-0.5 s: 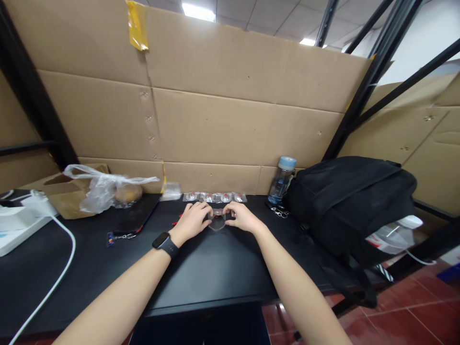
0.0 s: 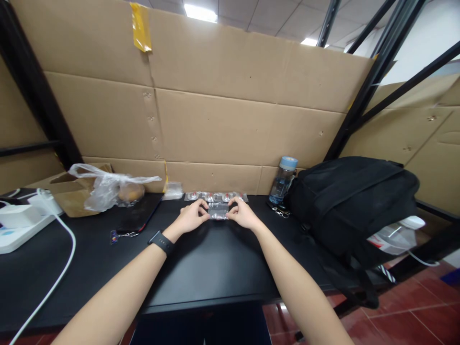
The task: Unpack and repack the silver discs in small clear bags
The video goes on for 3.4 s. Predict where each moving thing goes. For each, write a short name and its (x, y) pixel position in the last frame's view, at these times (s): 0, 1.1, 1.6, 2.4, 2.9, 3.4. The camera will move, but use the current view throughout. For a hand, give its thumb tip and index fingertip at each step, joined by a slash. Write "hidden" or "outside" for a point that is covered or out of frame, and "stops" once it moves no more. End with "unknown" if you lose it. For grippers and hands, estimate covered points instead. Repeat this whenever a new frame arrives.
small clear plastic bag: (218, 213) (217, 216) (216, 213) (207, 194) (216, 197) (216, 197)
silver disc with red cord: (218, 212) (217, 215) (216, 213) (207, 194) (216, 197) (216, 197)
left hand: (208, 215)/(208, 211) (210, 211)/(210, 215) (208, 209)/(209, 212) (185, 210)/(186, 212) (188, 213)/(188, 218) (207, 209)/(207, 212)
right hand: (226, 216)/(227, 208) (224, 215)/(222, 214) (221, 214)/(222, 214) (208, 195)/(209, 191) (235, 219)/(231, 206) (238, 216)/(235, 207)

